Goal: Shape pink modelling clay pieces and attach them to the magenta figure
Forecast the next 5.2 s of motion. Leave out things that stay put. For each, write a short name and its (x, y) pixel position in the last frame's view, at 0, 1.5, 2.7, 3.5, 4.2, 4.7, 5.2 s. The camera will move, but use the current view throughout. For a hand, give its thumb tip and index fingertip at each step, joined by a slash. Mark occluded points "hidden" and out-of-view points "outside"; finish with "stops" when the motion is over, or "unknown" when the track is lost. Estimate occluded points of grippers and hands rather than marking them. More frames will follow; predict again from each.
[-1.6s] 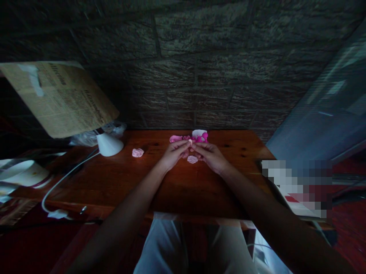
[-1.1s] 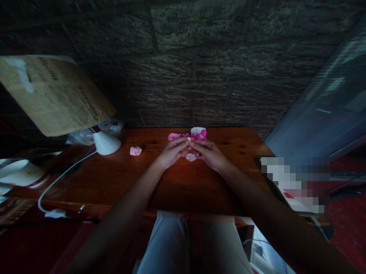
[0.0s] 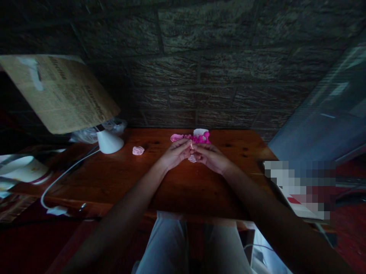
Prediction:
flattened pink clay piece: (193, 158) (193, 158) (193, 158) (193, 158) (192, 155) (197, 145) (197, 144)
right hand: (192, 147)/(191, 150) (190, 149)/(189, 153) (193, 146)/(191, 147) (193, 146)/(190, 148) (192, 155)/(192, 153) (196, 145)/(196, 141) (196, 146)/(195, 143)

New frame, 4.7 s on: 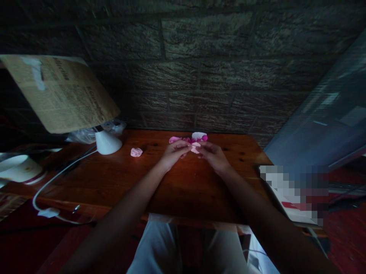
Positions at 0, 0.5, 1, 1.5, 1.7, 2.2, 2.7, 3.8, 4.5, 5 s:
right hand: (194, 148)/(194, 144) (195, 148)/(193, 145) (193, 149)/(193, 146) (191, 153)/(191, 148) (189, 157)/(189, 147) (193, 149)/(191, 148) (193, 149)/(191, 146) (192, 150)/(192, 150) (193, 148)/(192, 149) (194, 147)/(192, 147)

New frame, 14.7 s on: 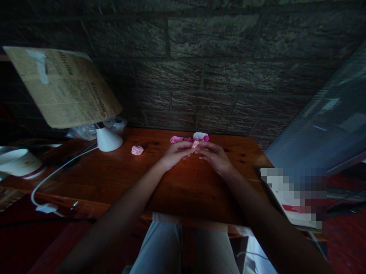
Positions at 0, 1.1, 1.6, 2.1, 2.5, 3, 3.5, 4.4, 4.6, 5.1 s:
small pink clay piece: hidden hidden (181, 152) (181, 154) (186, 144) (186, 144) (188, 145) (187, 147) (186, 146) (187, 149)
flattened pink clay piece: (195, 145) (195, 147) (185, 162) stops
left hand: (197, 151)/(197, 150) (196, 155)/(194, 148) (140, 151)/(137, 148) (145, 152)/(149, 144) (184, 145)/(184, 148) (187, 145)/(189, 145) (189, 148)/(189, 145) (187, 148)/(188, 146) (187, 148)/(188, 145) (188, 151)/(187, 150)
right hand: (196, 151)/(195, 146) (193, 151)/(193, 149) (183, 166)/(183, 165) (182, 155)/(180, 156) (183, 146)/(182, 144) (185, 143)/(184, 143) (186, 143)/(185, 146) (186, 147)/(185, 146) stops

